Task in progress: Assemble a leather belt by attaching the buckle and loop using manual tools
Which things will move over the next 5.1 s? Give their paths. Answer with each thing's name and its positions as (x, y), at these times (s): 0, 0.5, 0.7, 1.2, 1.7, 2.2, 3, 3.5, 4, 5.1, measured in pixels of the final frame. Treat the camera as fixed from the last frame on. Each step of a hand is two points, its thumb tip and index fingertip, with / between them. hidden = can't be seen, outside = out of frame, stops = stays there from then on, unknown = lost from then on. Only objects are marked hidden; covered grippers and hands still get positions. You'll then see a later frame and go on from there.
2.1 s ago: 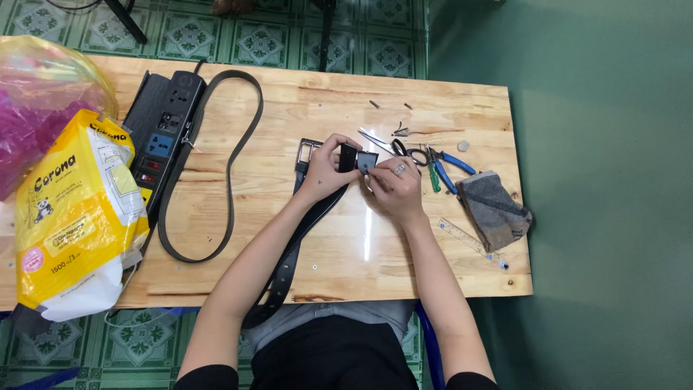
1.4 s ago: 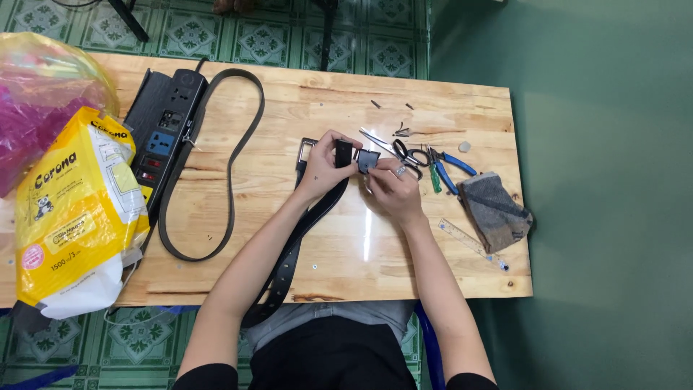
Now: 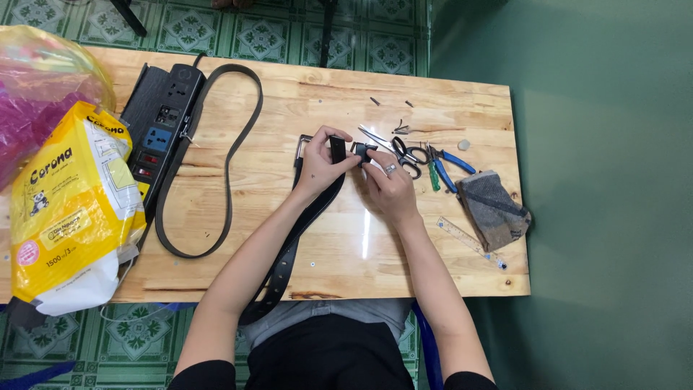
metal buckle with black leather tab: (364, 152) (366, 156) (363, 156) (378, 153) (373, 153) (370, 152) (373, 150) (371, 153) (367, 156) (364, 151)
left hand: (358, 158)/(344, 139) (360, 161)/(347, 140) (361, 164)/(349, 141) (357, 159)/(362, 143) (364, 167)/(362, 153) (363, 167)/(360, 148) (365, 169)/(365, 136) (365, 167)/(364, 139) (362, 166)/(372, 147) (352, 150)/(359, 140)
right hand: (366, 164)/(364, 166) (373, 169)/(380, 151) stops

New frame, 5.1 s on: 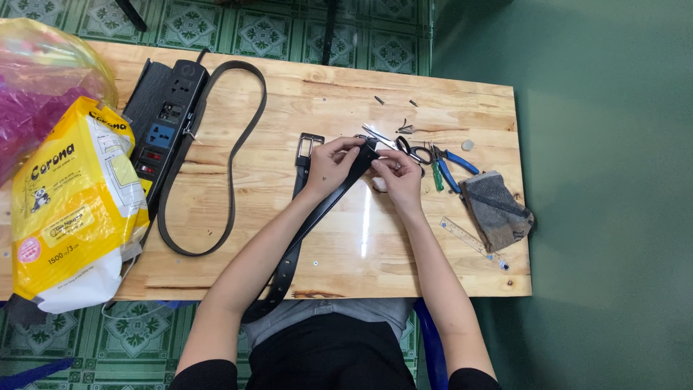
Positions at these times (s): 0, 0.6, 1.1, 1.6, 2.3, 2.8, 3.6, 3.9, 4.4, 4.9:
left hand: (356, 148)/(363, 138) (360, 151)/(367, 138) (367, 159)/(366, 139) (364, 159)/(346, 141) (363, 155)/(345, 141) (366, 159)/(351, 132) (369, 157)/(363, 142) stops
right hand: (374, 162)/(380, 150) (374, 161)/(378, 150) (373, 162)/(378, 150) (370, 162)/(380, 152) (367, 163)/(372, 155) (370, 165)/(371, 158) (381, 155)/(381, 158) (376, 154)/(377, 154) (378, 151)/(376, 157) (383, 149)/(383, 157)

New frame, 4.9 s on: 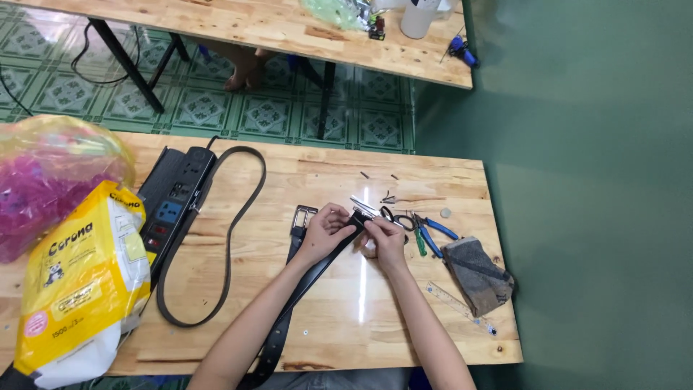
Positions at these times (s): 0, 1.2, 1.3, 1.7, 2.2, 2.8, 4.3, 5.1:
left hand: (354, 227)/(348, 212) (358, 233)/(350, 213) (358, 233)/(352, 211) (345, 230)/(347, 207) (338, 224)/(343, 217) (350, 226)/(352, 221) stops

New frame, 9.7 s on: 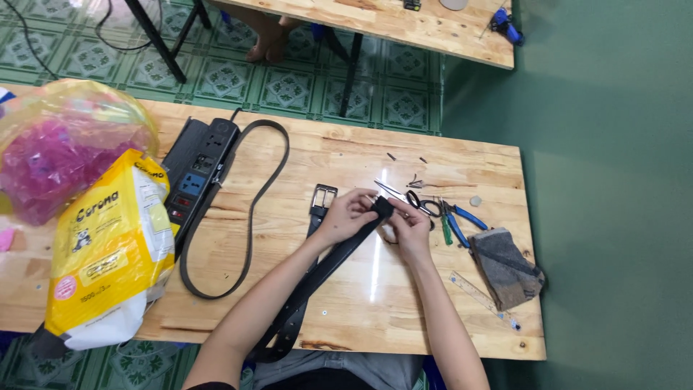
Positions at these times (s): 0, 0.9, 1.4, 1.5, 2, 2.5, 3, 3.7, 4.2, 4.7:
right hand: (389, 215)/(391, 200) (384, 212)/(388, 198) (386, 212)/(384, 201) (387, 215)/(383, 209) (385, 214)/(384, 209) (384, 217)/(384, 216) stops

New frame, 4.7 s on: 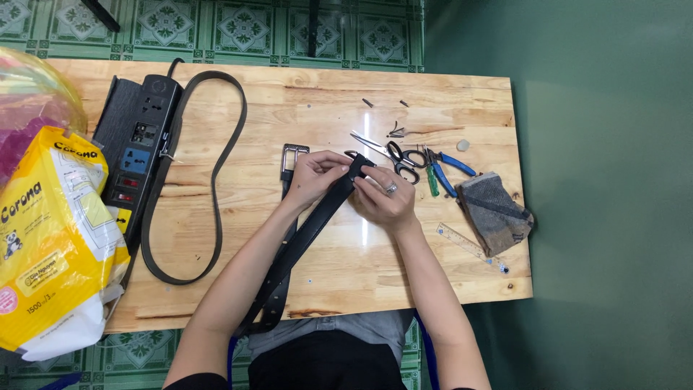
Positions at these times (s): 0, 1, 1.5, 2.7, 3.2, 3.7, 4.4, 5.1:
small black leather keeper loop: (394, 151) (394, 151) (394, 151) (394, 151) (394, 151) (392, 151) (385, 176) (378, 200)
left hand: (349, 168)/(350, 160) (355, 174)/(347, 151) (356, 175)/(348, 157) (356, 176)/(361, 168) (356, 176)/(361, 171) (349, 180)/(358, 162) (350, 175)/(347, 141) (354, 184)/(356, 145)
right hand: (355, 182)/(356, 182) (375, 180)/(378, 183) (438, 156)/(438, 160) (405, 177)/(404, 174) (406, 175)/(407, 176) (394, 162)/(395, 156) (373, 185)/(367, 192) (368, 171)/(362, 173)

